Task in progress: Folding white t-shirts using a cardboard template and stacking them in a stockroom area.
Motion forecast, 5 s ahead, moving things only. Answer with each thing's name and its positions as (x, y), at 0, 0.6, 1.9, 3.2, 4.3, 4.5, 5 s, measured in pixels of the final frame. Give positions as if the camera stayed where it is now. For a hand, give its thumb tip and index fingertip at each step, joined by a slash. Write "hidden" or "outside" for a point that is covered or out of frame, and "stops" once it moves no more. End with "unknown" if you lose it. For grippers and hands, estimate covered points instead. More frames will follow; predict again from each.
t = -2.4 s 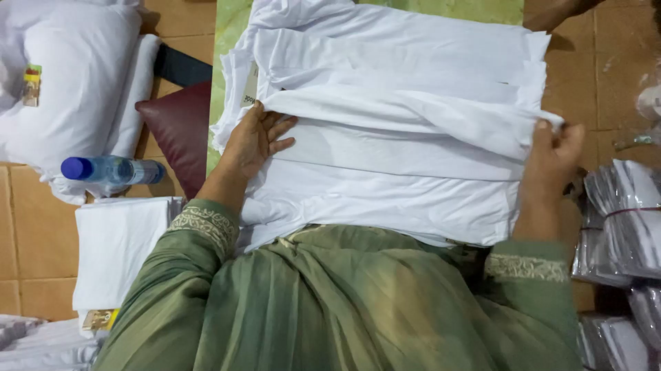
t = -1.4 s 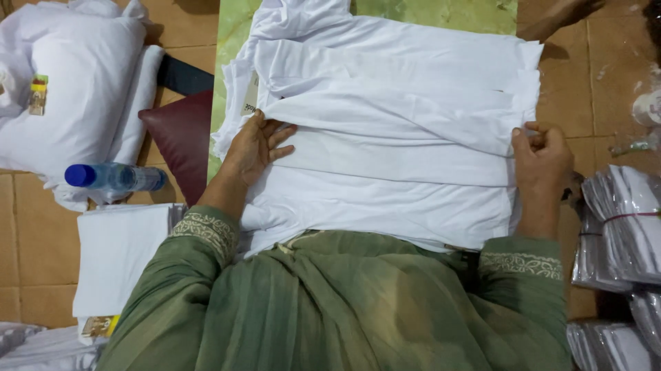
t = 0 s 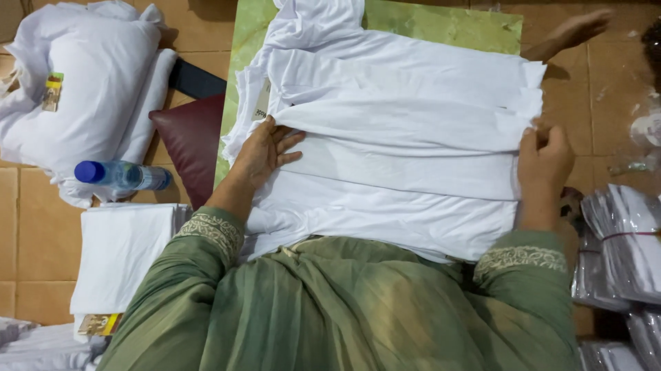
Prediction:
left hand: (270, 116)/(290, 115) (270, 116)/(290, 115) (272, 117)/(292, 121) (297, 109)/(308, 91) (314, 133)/(306, 94) stops
right hand: (530, 132)/(534, 124) (571, 126)/(571, 137) (435, 129)/(459, 93) (443, 131)/(471, 103) (481, 124)/(511, 107) (512, 117)/(550, 104) (458, 131)/(487, 106)

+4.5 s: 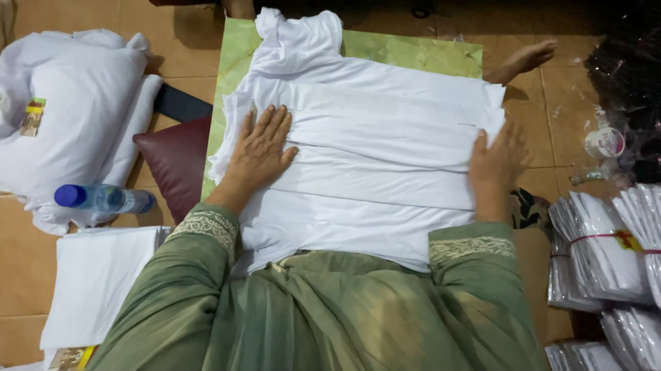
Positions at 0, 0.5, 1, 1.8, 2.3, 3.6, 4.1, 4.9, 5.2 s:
white long-sleeved t-shirt: (372, 146) (372, 146) (372, 146) (372, 146) (372, 146) (382, 145) (387, 152) (395, 151) (431, 178)
left hand: (298, 150)/(290, 115) (299, 150)/(290, 114) (296, 149)/(288, 114) (296, 149)/(287, 115) (293, 150)/(285, 115) (291, 148)/(285, 113) (291, 148)/(285, 112) (291, 147)/(282, 112) (317, 165)/(311, 128)
right hand: (478, 131)/(511, 120) (431, 145)/(455, 122) (353, 145)/(373, 108) (476, 143)/(497, 133) (389, 140)/(408, 110) (493, 125)/(502, 129) (490, 139)/(494, 131) (512, 149)/(504, 132) (541, 183)/(535, 160)

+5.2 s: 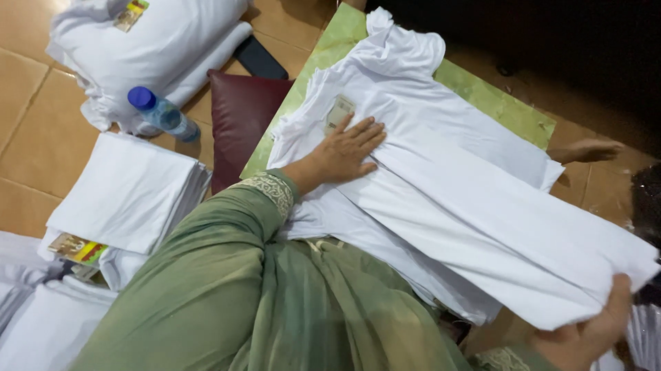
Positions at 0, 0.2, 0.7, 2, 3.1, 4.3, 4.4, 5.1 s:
white long-sleeved t-shirt: (491, 222) (478, 217) (401, 168) (402, 169) (412, 172) (407, 161) (407, 168) (409, 167)
left hand: (376, 167)/(386, 133) (378, 170)/(387, 134) (353, 145)/(355, 126) (425, 198)/(438, 160) (390, 181)/(398, 146) (380, 138)/(369, 110) (375, 136)/(362, 115) (386, 144)/(378, 126)
right hand: (610, 265)/(601, 244) (589, 252)/(590, 235) (381, 146)/(394, 132) (416, 197)/(448, 175) stops

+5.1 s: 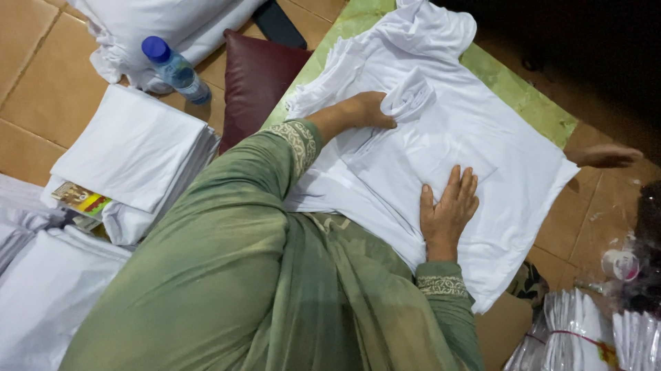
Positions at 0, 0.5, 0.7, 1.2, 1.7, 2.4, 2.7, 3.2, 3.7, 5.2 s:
white long-sleeved t-shirt: (418, 155) (386, 146) (295, 117) (44, 124) (122, 150) (128, 147) stops
white long-sleeved t-shirt: (506, 185) (506, 185) (506, 185) (506, 185) (506, 185) (506, 185) (506, 185) (506, 185) (445, 169) (403, 158)
brown cardboard template: (504, 332) (504, 332) (504, 332) (504, 332) (504, 332) (504, 332) (504, 332) (491, 343) (484, 355) (415, 143)
left hand: (398, 128)/(391, 108) (362, 116)/(359, 104) (270, 98)/(274, 86) (2, 96)/outside (89, 178)/(84, 175) (63, 172)/(6, 172) (274, 137)/(274, 100) (308, 120)/(319, 98) (299, 104)/(298, 88) (304, 113)/(300, 102)
right hand: (425, 187)/(458, 168) (459, 194)/(485, 182) (458, 193)/(483, 180) (442, 191)/(461, 172) (439, 190)/(447, 173) (436, 191)/(444, 176) (439, 203)/(458, 186) (454, 322)/(478, 327) (457, 323)/(476, 323) (444, 190)/(467, 175)

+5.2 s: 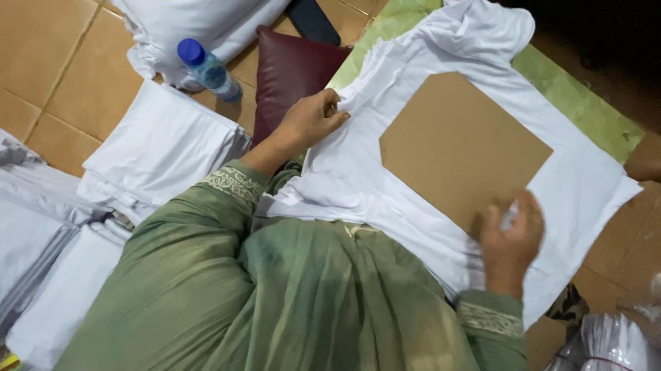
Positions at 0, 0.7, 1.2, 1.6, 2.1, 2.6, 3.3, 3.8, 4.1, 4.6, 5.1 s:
white long-sleeved t-shirt: (454, 175) (452, 177) (455, 175) (477, 171) (481, 173) (491, 177) (497, 178) (490, 180) (492, 173) stops
brown cardboard template: (463, 153) (474, 148) (458, 142) (484, 161) stops
left hand: (345, 117)/(340, 106) (363, 119)/(359, 107) (384, 149)/(376, 140) (374, 169)/(382, 150) (384, 161)/(393, 150) (464, 45)/(462, 34) (500, 17)/(472, 25) (413, 108)/(419, 96) (420, 120)/(423, 109) (417, 119)/(420, 111) (416, 118)/(427, 107)
right hand: (493, 207)/(522, 193) (499, 198)/(522, 184) (480, 187)/(504, 169) (433, 163)/(462, 131) (388, 126)/(412, 92) (393, 127)/(421, 90) (399, 126)/(425, 94) (389, 130)/(403, 118) (474, 137)/(477, 123) (571, 183)/(577, 179) (626, 235)/(654, 224)

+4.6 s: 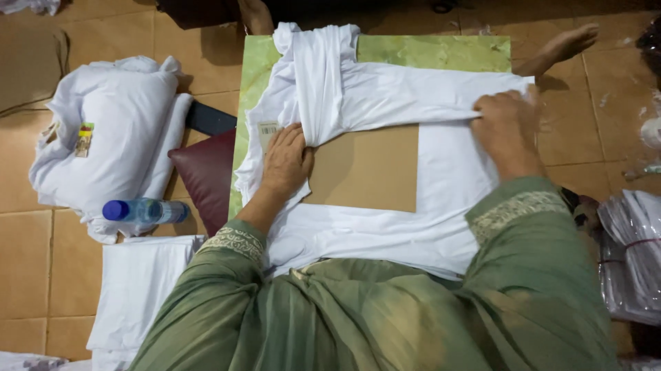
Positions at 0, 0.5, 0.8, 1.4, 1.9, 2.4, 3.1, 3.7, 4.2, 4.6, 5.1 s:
white long-sleeved t-shirt: (393, 155) (392, 156) (386, 153) (391, 148) (378, 151) (394, 162) (394, 157) (396, 155) (395, 159) (395, 159) (391, 167)
left hand: (310, 149)/(308, 142) (307, 150)/(309, 136) (312, 151)/(306, 144) (313, 145)/(310, 141) (311, 146)/(314, 139) (305, 150)/(313, 138) (309, 127)/(300, 136) (360, 142)/(354, 102) (353, 142)/(341, 105) (308, 154)/(300, 133) (273, 222)/(265, 221)
right hand: (475, 114)/(477, 108) (540, 131)/(552, 109) (465, 110)/(463, 97) (333, 70)/(331, 64) (447, 70)/(442, 51) (546, 188)/(553, 186) (530, 147)/(532, 146) (405, 150)/(425, 110) (499, 132)/(526, 117) (492, 135)/(524, 109) (296, 218)/(291, 186)

